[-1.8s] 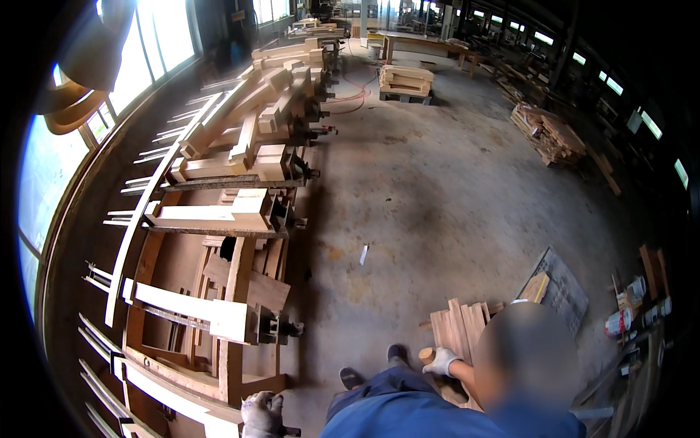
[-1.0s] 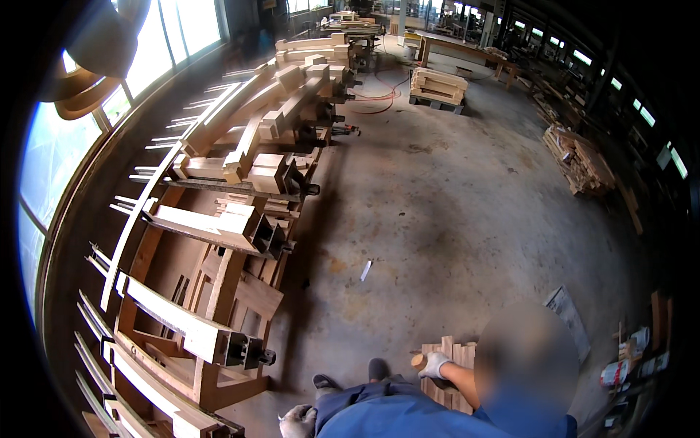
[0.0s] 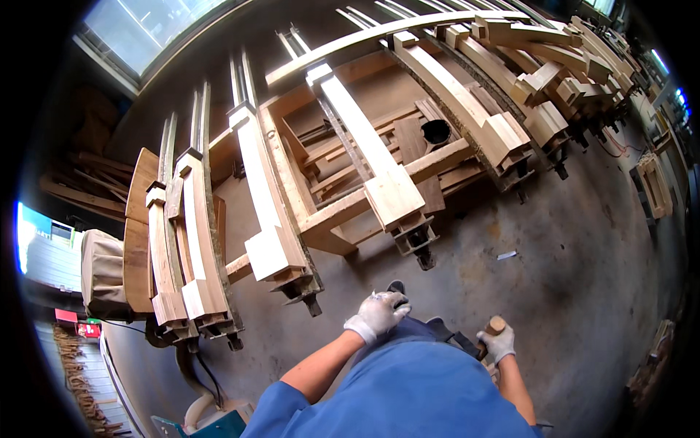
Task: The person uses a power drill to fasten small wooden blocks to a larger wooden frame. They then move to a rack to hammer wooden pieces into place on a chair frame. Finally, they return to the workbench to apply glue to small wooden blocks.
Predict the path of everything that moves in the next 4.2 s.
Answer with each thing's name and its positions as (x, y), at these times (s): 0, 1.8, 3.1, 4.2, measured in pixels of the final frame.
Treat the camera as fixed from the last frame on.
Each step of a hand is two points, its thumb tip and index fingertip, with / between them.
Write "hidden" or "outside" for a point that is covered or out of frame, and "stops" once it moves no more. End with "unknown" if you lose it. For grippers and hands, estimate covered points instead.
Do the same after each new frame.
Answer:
wooden-handled T wrench: (491, 334) (405, 271) (432, 256) (422, 265)
left hand: (405, 309)/(401, 302) (416, 217)/(410, 187) (420, 207)/(411, 190) (418, 208)/(408, 191)
right hand: (477, 335)/(489, 328) (437, 239)/(433, 245) (357, 311)/(358, 294) (418, 256)/(406, 268)

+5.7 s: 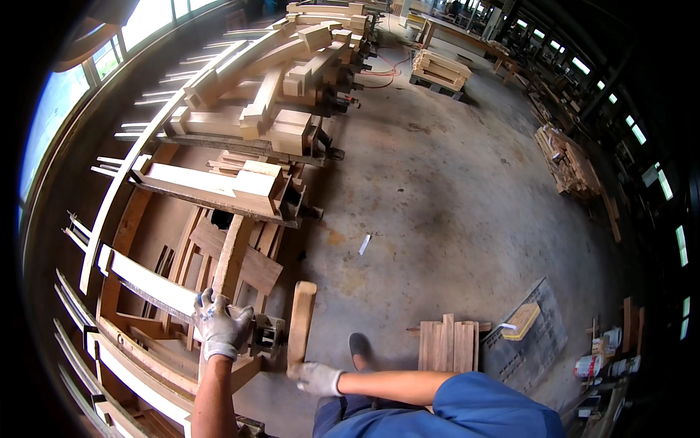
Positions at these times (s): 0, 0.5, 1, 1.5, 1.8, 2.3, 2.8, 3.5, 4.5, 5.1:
wooden-handled T wrench: (300, 328) (299, 332) (295, 348) (295, 332) stops
long curved wooden piece with block ends: (155, 286) (155, 286) (155, 286) (155, 286) (155, 286) (155, 289) (188, 314) (187, 316) (396, 217) (417, 160)
left hand: (246, 312)/(226, 305) (245, 313)/(227, 308) (245, 310)/(223, 299) (255, 306)/(227, 291) (255, 320)/(207, 289) (240, 327)/(179, 287) (214, 354)/(175, 303) (147, 292)/(160, 284) (416, 177)/(400, 174) (418, 131)/(414, 138)
right hand: (298, 384)/(288, 374) (307, 357)/(295, 359) (297, 311)/(294, 316) (302, 332)/(312, 307) (325, 342)/(330, 311) (354, 318)/(350, 302) (249, 347)/(249, 318) (275, 344)/(270, 312) (481, 249)/(465, 255) (477, 197)/(462, 204)

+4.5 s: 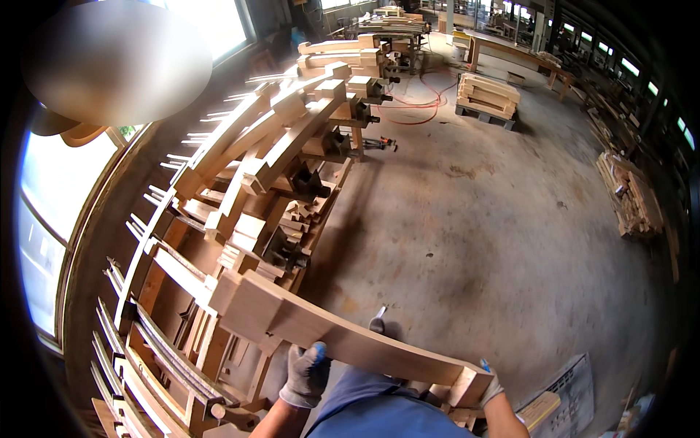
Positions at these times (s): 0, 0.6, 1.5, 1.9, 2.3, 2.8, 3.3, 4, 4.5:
long curved wooden piece with block ends: (350, 342) (407, 256) (433, 178) (439, 149) (426, 119) (414, 97) (364, 81) (327, 86) (327, 86)
left hand: (317, 345)/(320, 324) (393, 234)/(397, 236) (422, 160)/(419, 163) (422, 130)/(420, 135) (423, 105)/(422, 111) (405, 90)/(403, 96) (357, 84)/(358, 89) (383, 98)/(384, 100) (424, 114)/(420, 121)
right hand: (484, 358)/(462, 362) (494, 293)/(474, 299) (507, 188)/(493, 198) (517, 176)/(504, 186) (489, 143)/(479, 154) (462, 99)/(454, 110) (428, 70)/(419, 81) (410, 94)/(409, 97) (491, 192)/(493, 200)

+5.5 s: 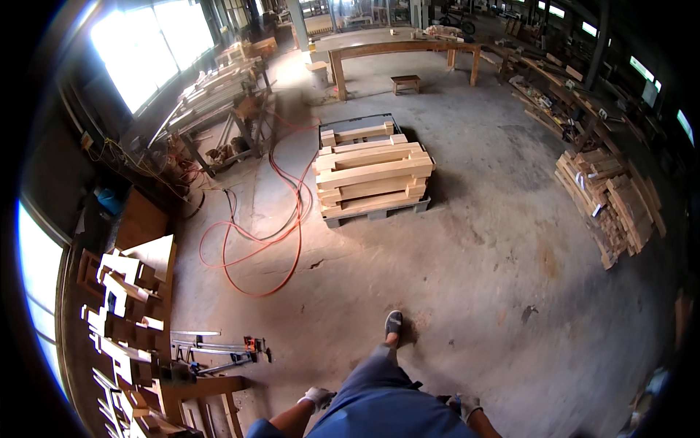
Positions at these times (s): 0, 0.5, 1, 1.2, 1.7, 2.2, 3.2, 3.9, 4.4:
left hand: (339, 393)/(334, 398) (394, 264)/(389, 268) (408, 291)/(402, 294) (418, 280)/(414, 285) (441, 179)/(440, 184) (433, 174)/(430, 180) (426, 132)/(426, 137) (439, 116)/(442, 128) (443, 117)/(442, 131)
right hand: (458, 392)/(454, 394) (482, 363)/(477, 369) (515, 283)/(517, 285) (517, 198)/(515, 200) (517, 206)/(518, 210) (505, 170)/(507, 177) (455, 113)/(457, 115) (423, 106)/(425, 108) (412, 118)/(412, 119)

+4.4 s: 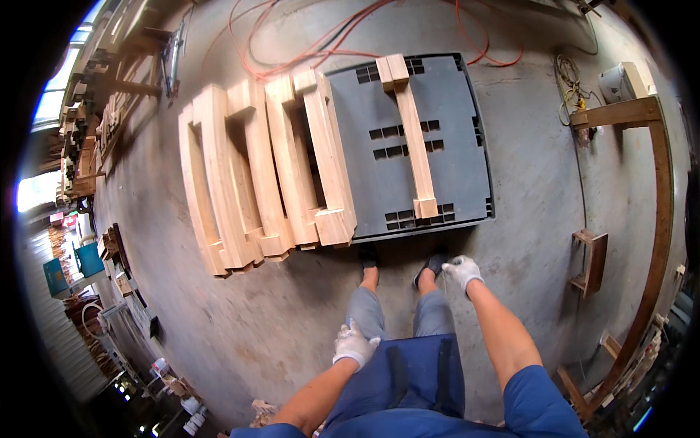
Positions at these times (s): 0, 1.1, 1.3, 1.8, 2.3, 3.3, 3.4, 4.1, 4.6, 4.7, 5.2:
wooden leg with block ends: (411, 134) (409, 136) (411, 157) (427, 278) (466, 288) (526, 417) (529, 416) (621, 364) (646, 332) (646, 327) (644, 294)
left hand: (377, 339)/(350, 321) (374, 326)/(348, 306) (375, 326)/(350, 307) (363, 330)/(350, 319) (349, 299)/(344, 289) (421, 314)/(412, 309) (427, 316)/(417, 309) (589, 297)/(580, 289) (632, 337)/(636, 312) (636, 330)/(638, 307) (650, 292)/(645, 279)
right hand: (444, 267)/(453, 264) (420, 212)/(441, 192) (420, 240)/(444, 220) (447, 297)/(428, 289) (507, 281)/(478, 272) (516, 397)/(508, 391) (516, 398)/(509, 392) (596, 368)/(592, 355) (629, 345)/(627, 330) (632, 337)/(630, 326) (645, 314)/(643, 310)

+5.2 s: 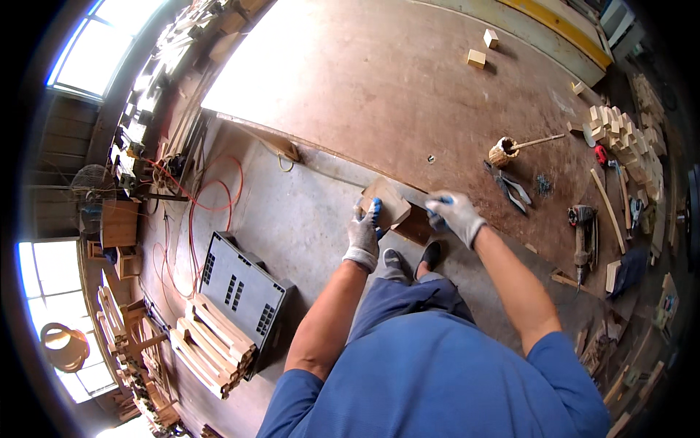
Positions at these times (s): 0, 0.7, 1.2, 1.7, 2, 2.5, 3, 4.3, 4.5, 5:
wooden leg with block ends: (385, 207) (399, 191) (389, 197) (384, 200) (383, 205) (381, 211) (382, 212) (393, 195) (390, 196) (385, 197)
glue pot with brush stick: (502, 152) (502, 152) (502, 152) (480, 141) (461, 146) stops
pair of small wooden blocks: (483, 49) (483, 49) (483, 49) (483, 49) (483, 49) (482, 50) (471, 63) (501, 152) (497, 149) (473, 188)
left hand: (375, 201)/(367, 198) (397, 192)/(391, 189) (381, 196)/(375, 194) (362, 194)/(346, 196) (362, 200)/(347, 201) (361, 209)/(347, 208) (365, 206)/(348, 207) (376, 178)/(358, 185) (370, 180)/(353, 186) (359, 182)/(343, 187)
right hand: (428, 207)/(426, 205) (488, 296)/(488, 302) (501, 209)/(503, 207) (465, 163)/(470, 145) (471, 157)/(464, 136) (484, 64)/(486, 46) (473, 85)/(472, 69) (497, 176)/(504, 136) (493, 174)/(498, 139) (462, 214)/(465, 183)

